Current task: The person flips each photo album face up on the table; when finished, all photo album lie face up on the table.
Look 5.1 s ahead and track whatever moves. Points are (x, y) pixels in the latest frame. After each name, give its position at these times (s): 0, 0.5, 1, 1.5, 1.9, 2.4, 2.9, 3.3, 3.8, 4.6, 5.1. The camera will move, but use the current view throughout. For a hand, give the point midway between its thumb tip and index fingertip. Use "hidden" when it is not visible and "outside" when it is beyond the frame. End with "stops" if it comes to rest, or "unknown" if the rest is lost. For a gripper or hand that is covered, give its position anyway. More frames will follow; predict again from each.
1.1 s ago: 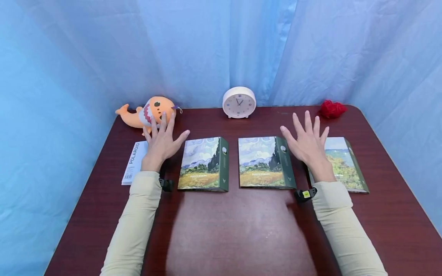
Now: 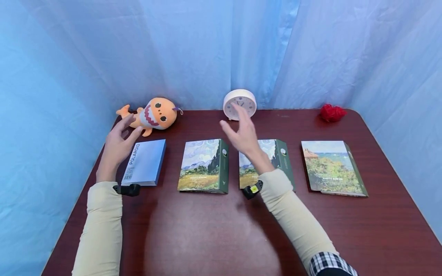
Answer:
blue Polaroid photo album: (144, 163) (144, 163) (144, 163) (145, 162) (145, 162) (145, 160) (148, 156) (148, 154) (141, 155) (134, 162) (134, 165)
left hand: (143, 120) (130, 137) (132, 153) (138, 157) (138, 158) (140, 158) (148, 152) (147, 144) (134, 146) (122, 157) (121, 161)
right hand: (229, 112) (182, 137) (159, 154) (158, 164) (161, 163) (156, 159) (156, 149) (160, 148) (148, 150) (145, 170) (145, 173)

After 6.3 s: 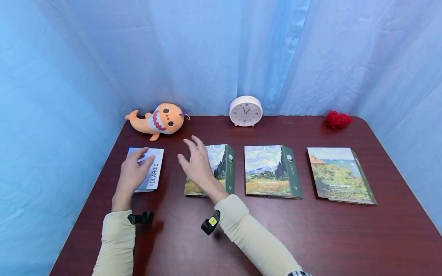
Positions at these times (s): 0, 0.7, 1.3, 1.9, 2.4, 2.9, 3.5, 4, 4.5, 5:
green album with wheat field and cypress cover: (211, 170) (211, 170) (210, 171) (214, 169) (218, 161) (221, 159) (211, 159) (202, 160) (194, 163) (191, 166)
left hand: (156, 151) (191, 160) (199, 163) (205, 164) (216, 160) (219, 152) (209, 145) (199, 145) (190, 147) (182, 152)
right hand: (186, 146) (226, 156) (229, 163) (232, 160) (232, 151) (235, 147) (221, 145) (212, 148) (206, 159) (204, 163)

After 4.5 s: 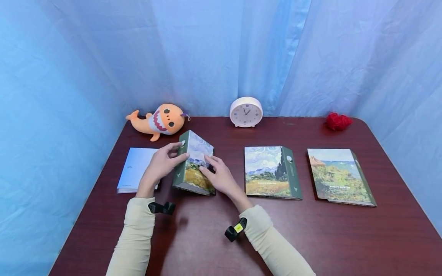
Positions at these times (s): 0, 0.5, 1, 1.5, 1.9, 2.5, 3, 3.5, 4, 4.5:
green album with wheat field and cypress cover: (194, 163) (192, 166) (191, 167) (189, 169) stops
left hand: (190, 147) (183, 153) (181, 153) (179, 157) (176, 156) (193, 148) (226, 156) (241, 165) (252, 169) (255, 171)
right hand: (206, 160) (204, 163) (203, 164) (201, 167) (201, 167) (227, 155) (255, 154) (283, 159) (289, 166) (289, 165)

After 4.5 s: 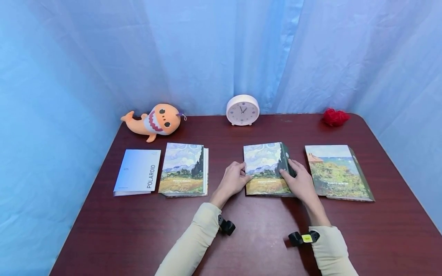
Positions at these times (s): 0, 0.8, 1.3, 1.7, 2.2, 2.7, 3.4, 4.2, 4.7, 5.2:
green album with wheat field and cypress cover: (269, 169) (272, 163) (272, 161) (265, 160) (251, 160) (241, 163) (243, 167) (243, 169) (240, 170) (239, 170)
left hand: (253, 169) (269, 165) (267, 160) (260, 150) (251, 149) (238, 150) (232, 157) (229, 161) (223, 162) (222, 161)
right hand: (287, 163) (286, 154) (286, 150) (276, 150) (263, 151) (250, 161) (253, 164) (252, 166) (249, 168) (248, 168)

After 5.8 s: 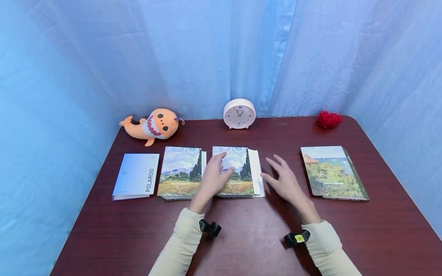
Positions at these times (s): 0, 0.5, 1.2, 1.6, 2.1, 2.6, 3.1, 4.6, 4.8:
olive album with seaside cottage cover: (333, 173) (333, 173) (333, 173) (333, 173) (334, 172) (334, 171) (332, 167) (318, 163) (311, 163)
left hand: (234, 159) (262, 163) (296, 174) (307, 174) (314, 177) (315, 178) (317, 176) (311, 155) (306, 156)
right hand: (267, 165) (314, 163) (351, 169) (351, 171) (352, 171) (354, 169) (354, 164) (330, 157) (323, 160)

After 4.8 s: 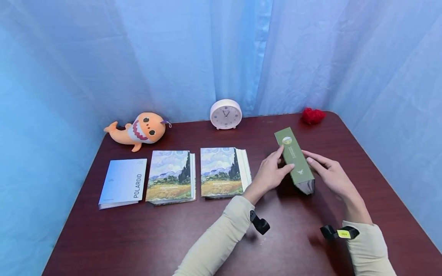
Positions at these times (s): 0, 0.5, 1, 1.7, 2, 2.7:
olive album with seaside cottage cover: (295, 159) (286, 165) (285, 168) (285, 170) (285, 170) (280, 170)
left hand: (291, 153) (281, 156) (275, 161) (273, 163) (272, 163) (264, 165)
right hand: (307, 156) (297, 165) stops

